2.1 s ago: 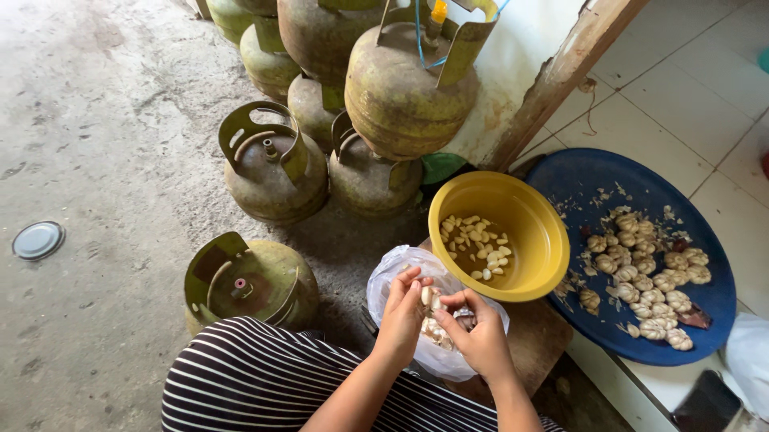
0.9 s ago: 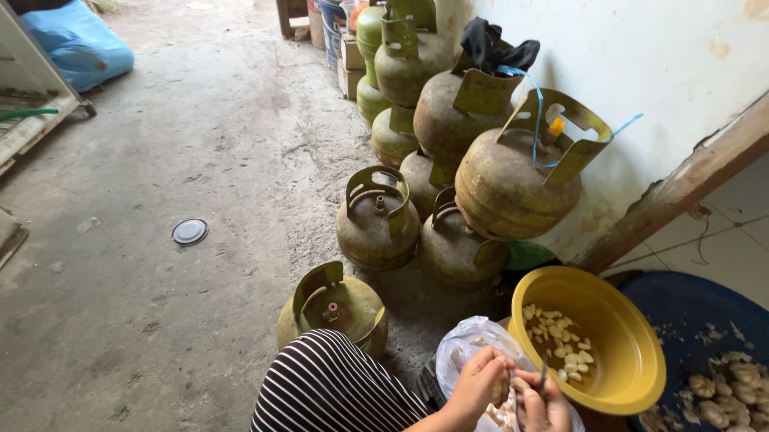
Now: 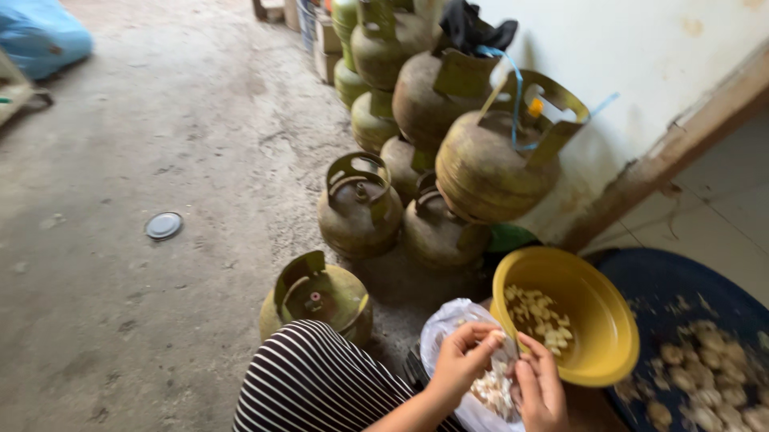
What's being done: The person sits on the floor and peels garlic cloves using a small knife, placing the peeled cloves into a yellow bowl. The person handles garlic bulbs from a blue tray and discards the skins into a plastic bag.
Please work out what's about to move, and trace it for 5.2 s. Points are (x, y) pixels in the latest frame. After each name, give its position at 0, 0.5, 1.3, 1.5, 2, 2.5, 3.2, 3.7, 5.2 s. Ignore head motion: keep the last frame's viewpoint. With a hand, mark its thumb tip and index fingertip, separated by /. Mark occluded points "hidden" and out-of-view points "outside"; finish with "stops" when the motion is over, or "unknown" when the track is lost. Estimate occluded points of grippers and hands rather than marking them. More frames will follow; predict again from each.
small dark-handled knife: (519, 352) (503, 354) (497, 344) (498, 339) (517, 347) (553, 347) (521, 369) (510, 364) (530, 390)
garlic clove: (499, 335) (496, 338) (491, 339) (493, 338) (505, 344) (504, 359) (506, 352) (500, 347) (511, 357)
left hand: (495, 336)/(499, 331) (492, 338)/(492, 339) (490, 340)/(490, 343) (492, 339)/(490, 343) (495, 336)/(504, 336) (508, 355)/(507, 350) (508, 360)/(507, 341) (502, 354)/(502, 342) (514, 362)/(511, 358)
right hand: (522, 363)/(521, 335) (503, 364)/(506, 334) (499, 358)/(502, 342) (501, 355)/(502, 343) (525, 357)/(514, 343) (557, 361)/(546, 351) (533, 378)/(530, 375) (518, 378)/(509, 356) (524, 391)/(518, 373)

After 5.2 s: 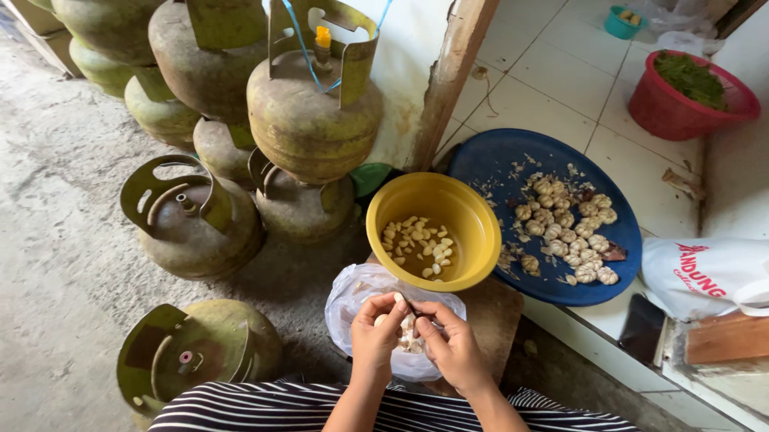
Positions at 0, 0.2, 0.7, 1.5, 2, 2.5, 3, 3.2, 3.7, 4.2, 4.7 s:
small dark-handled knife: (423, 318) (424, 315) (422, 318) (425, 319) (415, 316) (427, 325) (429, 324) (431, 319) (453, 300) (410, 313) (405, 316)
partial garlic bulb: (382, 322) (386, 322) (380, 325) (379, 329) (381, 331) (382, 331) (381, 326) (381, 327) (385, 343) stops
left hand: (402, 302)/(400, 298) (406, 305)/(407, 297) (403, 313)/(407, 296) (404, 315)/(405, 300) (408, 317)/(408, 303) (406, 314)/(406, 296) (410, 315)/(408, 307) (402, 311)/(410, 304) (381, 300)/(394, 290) stops
right hand: (419, 322)/(409, 309) (430, 323)/(416, 310) (429, 328)/(416, 306) (427, 327)/(413, 310) (420, 329)/(408, 309) (434, 324)/(416, 308) (439, 323)/(419, 311) (441, 320)/(421, 308) (440, 307)/(429, 298) (416, 323)/(407, 301) (410, 326)/(402, 304)

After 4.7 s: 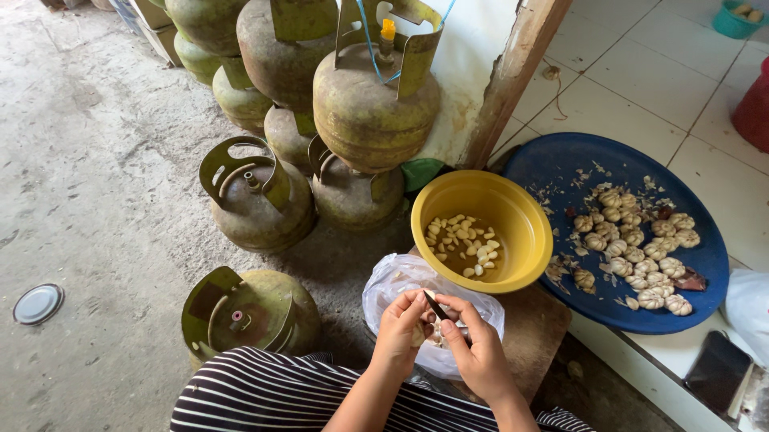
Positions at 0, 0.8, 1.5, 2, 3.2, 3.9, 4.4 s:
small dark-handled knife: (439, 311) (474, 291) (463, 300) (494, 304) (435, 315) (448, 322) (424, 307)
partial garlic bulb: (417, 335) (415, 321) (410, 321) (410, 311) (421, 320) (405, 320) (396, 316)
garlic clove: (428, 296) (440, 306) (438, 307) (471, 259) hidden hidden hidden
left hand: (421, 296)/(429, 295) (437, 304)/(440, 292) (436, 307)/(440, 304) (387, 286)/(411, 279) (406, 297)/(417, 281) (428, 304)/(433, 297) (413, 296)/(418, 294)
right hand: (442, 322)/(437, 299) (479, 308)/(474, 288) (441, 313)/(439, 308) (477, 284)/(490, 263) (415, 326)/(417, 327) (439, 305)/(437, 291) (427, 317)/(422, 294)

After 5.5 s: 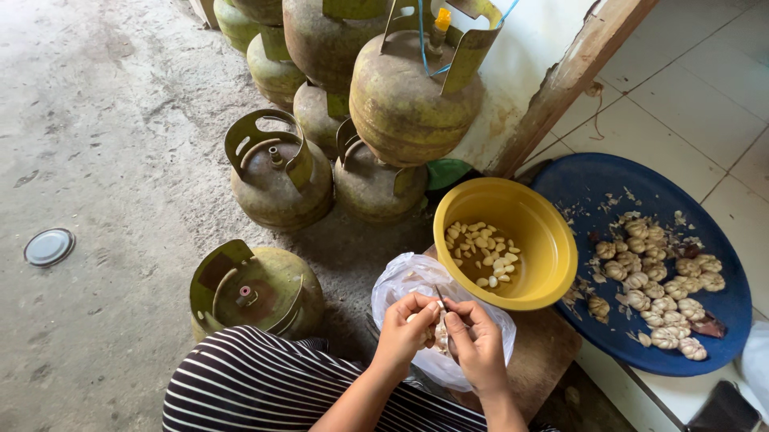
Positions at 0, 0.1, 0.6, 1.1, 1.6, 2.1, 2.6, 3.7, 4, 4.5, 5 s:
small dark-handled knife: (446, 311) (450, 321) (457, 319) (485, 319) (460, 312) (460, 316) (456, 315) (454, 315) (457, 315) (466, 318) (472, 323)
garlic clove: (439, 306) (443, 306) (446, 309) (453, 308) (444, 294) (447, 299) (446, 301) (450, 301) (450, 301) (447, 300) (454, 303)
left hand: (436, 304)/(440, 309) (437, 306)/(444, 308) (443, 303)/(443, 310) (450, 308)/(452, 302) (442, 302)/(440, 286) (445, 305)/(446, 291) (445, 306)/(446, 292) (448, 306)/(450, 295) (449, 306)/(451, 295) (441, 296)/(445, 293) (454, 306)/(452, 302)
right hand: (449, 316)/(443, 307) (456, 316)/(447, 308) (467, 322)/(457, 316) (487, 311)/(476, 294) (469, 320)/(458, 299) (465, 320)/(461, 309) (459, 322)/(450, 298) (460, 321)/(452, 298) (463, 319)/(452, 299) (472, 320)/(457, 301) (479, 319)/(463, 301)

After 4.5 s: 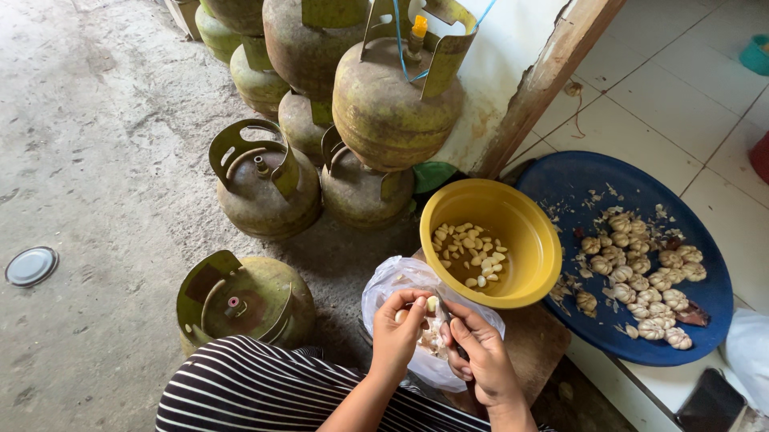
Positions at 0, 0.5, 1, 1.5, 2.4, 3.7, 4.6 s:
small dark-handled knife: (451, 322) (457, 326) (471, 317) (474, 320) (495, 331) (433, 320) (442, 333)
partial garlic bulb: (402, 317) (410, 318) (407, 320) (411, 327) (417, 322) (431, 329) (429, 332)
garlic clove: (431, 304) (438, 306) (434, 302) (422, 296) (481, 283) hidden hidden
left hand: (425, 300)/(430, 298) (438, 309)/(437, 306) (429, 304)/(435, 297) (416, 297)/(421, 288) (399, 291)/(426, 294) (411, 307)/(431, 284) (415, 309)/(432, 295)
right hand: (457, 323)/(442, 304) (464, 322)/(448, 304) (476, 315)/(463, 292) (451, 327)/(454, 328) (478, 305)/(482, 287) (418, 334)/(423, 332) (419, 340)/(419, 337)

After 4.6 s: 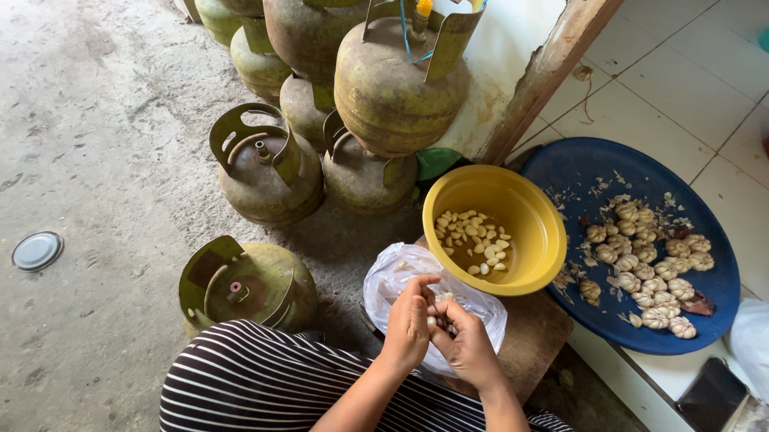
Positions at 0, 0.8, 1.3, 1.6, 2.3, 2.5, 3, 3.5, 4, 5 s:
small dark-handled knife: (447, 319) (470, 307) (478, 320) (468, 324) (442, 299) (442, 298) (450, 300) (456, 304) (468, 303) (450, 304)
partial garlic bulb: (434, 318) (429, 311) (416, 314) (428, 307) hidden hidden hidden (419, 305) (421, 316) (421, 320)
garlic clove: hidden (451, 298) (465, 293) (450, 300) (435, 287) (433, 286) (437, 287) (439, 291) (427, 285) (432, 289)
left hand: (420, 295)/(437, 282) (445, 297)/(452, 295) (412, 286)/(424, 275) (448, 305)/(455, 292) (437, 293)/(441, 277) (434, 293)/(439, 275) (434, 294)/(438, 279) (443, 295)/(443, 285) (421, 282)/(426, 282) (424, 286)/(427, 288)
right hand: (423, 326)/(423, 323) (453, 303)/(451, 294) (471, 299)/(463, 285) (458, 301)/(454, 296) (447, 308)/(441, 280) (445, 308)/(438, 283) (452, 304)/(441, 286) (462, 302)/(447, 284) (474, 300)/(462, 279) (448, 306)/(437, 289)

